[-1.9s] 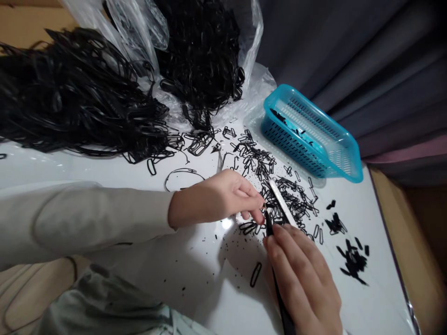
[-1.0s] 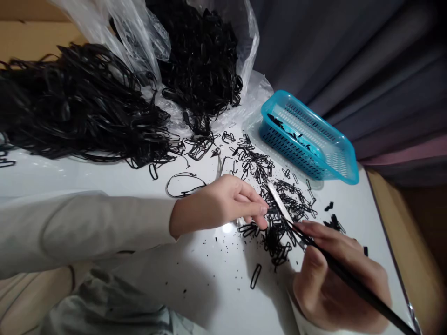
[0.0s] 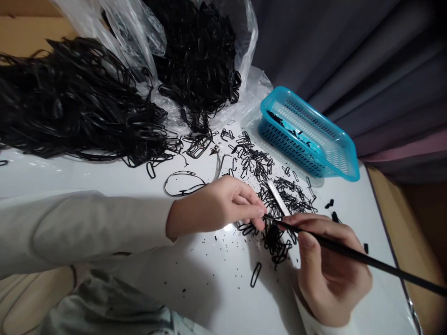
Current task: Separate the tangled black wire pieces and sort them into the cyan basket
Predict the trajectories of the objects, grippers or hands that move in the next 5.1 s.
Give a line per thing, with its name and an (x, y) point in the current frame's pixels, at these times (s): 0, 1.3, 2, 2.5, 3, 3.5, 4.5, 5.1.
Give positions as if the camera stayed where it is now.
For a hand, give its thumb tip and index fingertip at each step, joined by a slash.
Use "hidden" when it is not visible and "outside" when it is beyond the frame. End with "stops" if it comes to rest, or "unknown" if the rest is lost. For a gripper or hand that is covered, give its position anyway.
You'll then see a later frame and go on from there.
black tweezers: (353, 254) (366, 234) (356, 248) (326, 223) (312, 219) (353, 250) (351, 263) (316, 220)
small black piece: (265, 216) (272, 219) (272, 222) (271, 226) (274, 221) (273, 216) (275, 220) (272, 216)
left hand: (269, 215)/(267, 220) (274, 215)/(273, 220) (275, 217)/(272, 223) (272, 223)/(274, 227) (271, 222)/(275, 220) (264, 212)/(272, 213) (270, 216)/(277, 219) (273, 225)/(276, 217)
right hand: (302, 234)/(302, 230) (333, 225)/(330, 219) (321, 234)/(319, 233) (309, 221)/(304, 225) (312, 217)/(303, 221) (313, 233)/(318, 232) (302, 239)/(308, 236) (307, 215)/(297, 218)

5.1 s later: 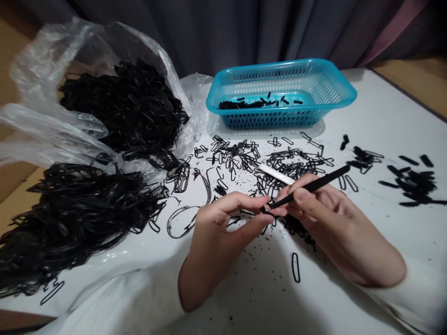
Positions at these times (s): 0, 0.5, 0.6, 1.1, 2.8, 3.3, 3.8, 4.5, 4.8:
black tweezers: (309, 188) (366, 176) (367, 206) (364, 221) hidden hidden (366, 239) (312, 188) (320, 187)
small black piece: (265, 209) (266, 204) (267, 206) (266, 205) (265, 206) (268, 205) (271, 209) (277, 212) (273, 210)
left hand: (271, 217)/(269, 207) (268, 215)/(270, 196) (269, 216)/(270, 195) (268, 215)/(270, 194) (271, 218)/(269, 199) (277, 216)/(273, 201) (278, 220)/(269, 203) (273, 215)/(269, 213) (260, 198)/(269, 202)
right hand: (295, 189)/(290, 197) (328, 181)/(323, 182) (320, 202)/(324, 200) (305, 218)/(311, 213) unknown

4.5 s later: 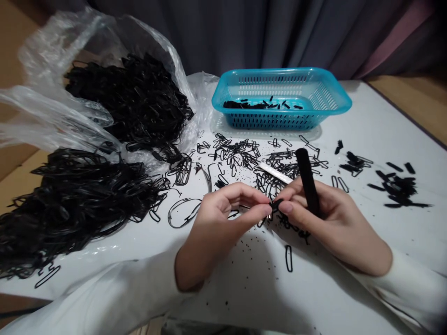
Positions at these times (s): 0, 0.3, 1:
black tweezers: (308, 182) (316, 181) (316, 62)
left hand: (272, 206)/(268, 204) (261, 189)/(269, 194) (215, 187)/(221, 190)
right hand: (277, 201)/(278, 203) (281, 202)/(282, 204) (295, 82)/(289, 89)

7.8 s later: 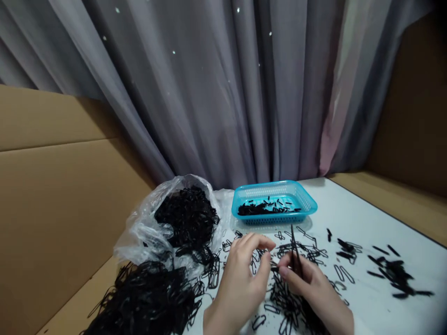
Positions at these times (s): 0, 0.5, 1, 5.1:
black tweezers: (295, 256) (296, 266) (296, 258) (312, 309)
small black piece: hidden (273, 277) (267, 269) (275, 282)
left hand: (268, 252)/(276, 252) (270, 278)/(274, 278) (265, 269)/(267, 271) (266, 286)/(270, 290)
right hand: (279, 266)/(279, 271) (280, 269)/(278, 275) (285, 268)/(280, 268) (286, 304)/(282, 295)

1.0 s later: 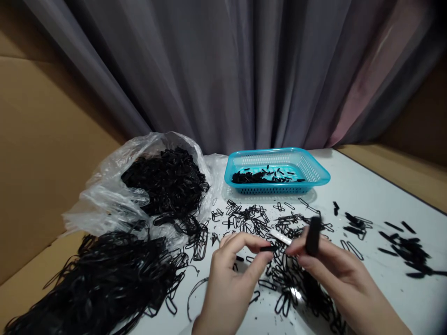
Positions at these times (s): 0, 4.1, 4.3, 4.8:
black tweezers: (313, 239) (347, 320) (352, 312) (360, 264)
small black piece: (267, 248) (278, 266) stops
left hand: (265, 249)/(268, 250) (265, 269)/(272, 275) stops
right hand: (297, 252)/(287, 250) (300, 304)/(293, 290) (301, 296)/(295, 288) (297, 260)/(294, 272)

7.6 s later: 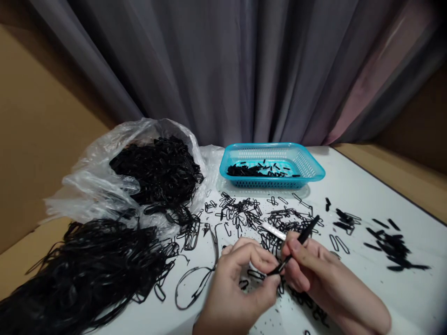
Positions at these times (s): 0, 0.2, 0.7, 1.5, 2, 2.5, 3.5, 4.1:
black tweezers: (298, 242) (295, 244) (291, 249) (299, 235) (303, 254) (312, 165) (346, 258) (357, 269)
small black piece: (275, 271) (277, 275) (285, 282) (275, 266) (271, 257) hidden hidden hidden
left hand: (271, 277)/(263, 282) (273, 281)/(262, 286) (278, 287)/(266, 292) (273, 271)/(264, 274) (264, 259)/(265, 263) (246, 228)/(252, 241) (255, 240)/(259, 238) (262, 244)/(260, 241)
right hand: (287, 235)/(286, 258) (285, 240)/(285, 258) (285, 245)/(284, 262) (292, 233)/(296, 257) (278, 253)/(272, 256) (286, 166)/(288, 171) (291, 247)/(289, 242) (294, 254)/(292, 250)

